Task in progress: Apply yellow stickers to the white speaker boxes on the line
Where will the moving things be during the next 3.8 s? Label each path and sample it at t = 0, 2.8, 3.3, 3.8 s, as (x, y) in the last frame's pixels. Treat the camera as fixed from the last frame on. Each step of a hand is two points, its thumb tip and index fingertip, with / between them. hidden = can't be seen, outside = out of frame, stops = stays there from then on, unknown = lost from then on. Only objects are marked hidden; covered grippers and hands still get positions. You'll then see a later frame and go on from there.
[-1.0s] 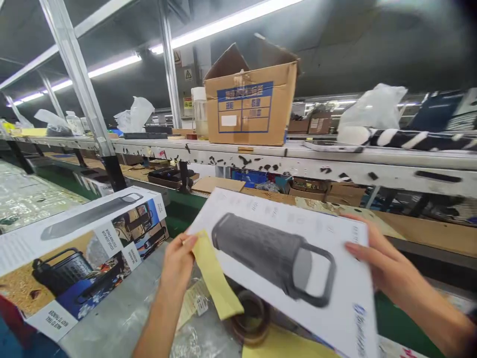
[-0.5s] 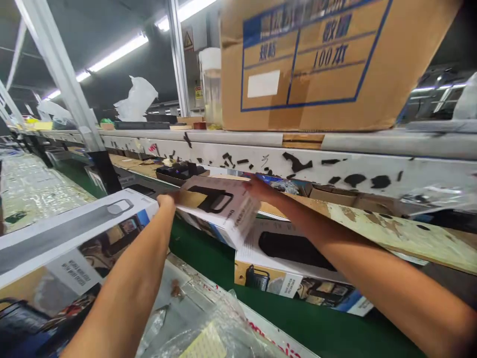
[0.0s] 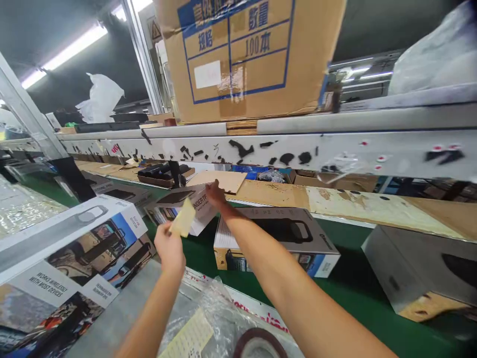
yellow sticker strip: (183, 218) (364, 350) outside outside
left hand: (173, 214)/(173, 221) (378, 345)/(384, 355) unknown
right hand: (202, 188)/(207, 185) outside unknown

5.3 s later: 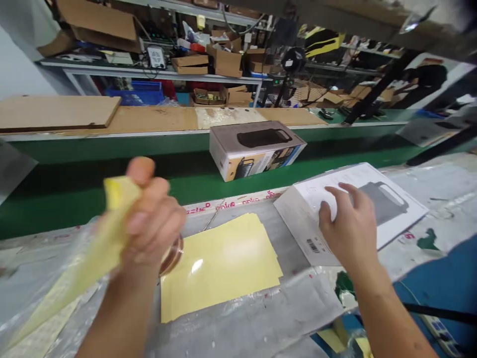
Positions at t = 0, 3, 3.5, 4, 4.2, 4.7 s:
yellow sticker strip: (86, 259) (245, 235) (246, 225) (242, 232) (240, 236) (98, 212)
left hand: (149, 170)/(143, 179) (255, 209)/(246, 208) (257, 210)/(245, 206) unknown

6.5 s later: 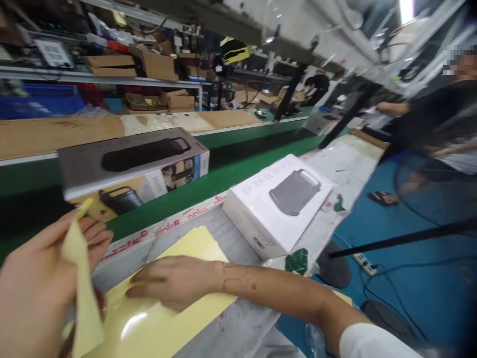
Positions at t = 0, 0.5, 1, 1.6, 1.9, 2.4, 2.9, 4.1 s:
yellow sticker strip: hidden (35, 296) (10, 296) (56, 287) (62, 284) (54, 275) hidden (202, 300)
right hand: (160, 293)/(136, 291) (157, 295)/(125, 301) (165, 293)/(137, 295) (161, 298)/(138, 300) (159, 296)/(154, 300) (153, 299)/(151, 300) (158, 296)/(153, 301) (233, 275)/(224, 272)

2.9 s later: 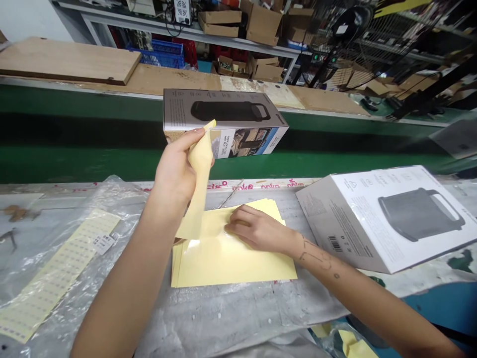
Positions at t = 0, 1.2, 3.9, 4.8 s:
right hand: (234, 229)/(228, 231) (341, 248)/(347, 240) (465, 231)/(454, 246) outside

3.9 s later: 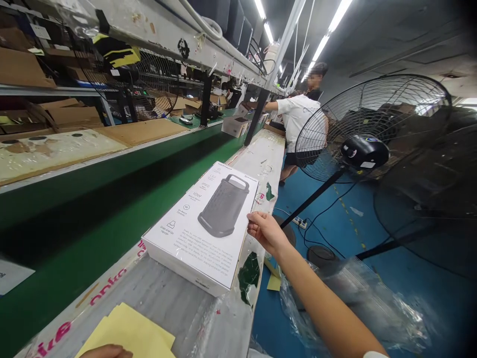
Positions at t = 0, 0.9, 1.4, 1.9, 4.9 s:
right hand: (245, 214)/(252, 220) (262, 221)/(262, 225) outside unknown

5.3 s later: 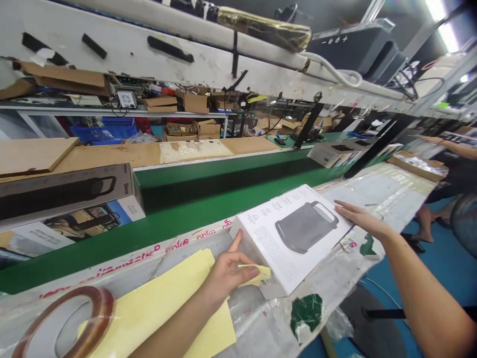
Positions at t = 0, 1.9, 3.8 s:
white speaker box: (293, 237) (391, 223) (391, 223)
yellow sticker strip: (250, 275) (257, 301) hidden
left hand: (263, 273)/(257, 273) (272, 272)/(284, 277) unknown
right hand: (333, 205)/(330, 209) (291, 290)/(280, 280) (452, 216)/(466, 228)

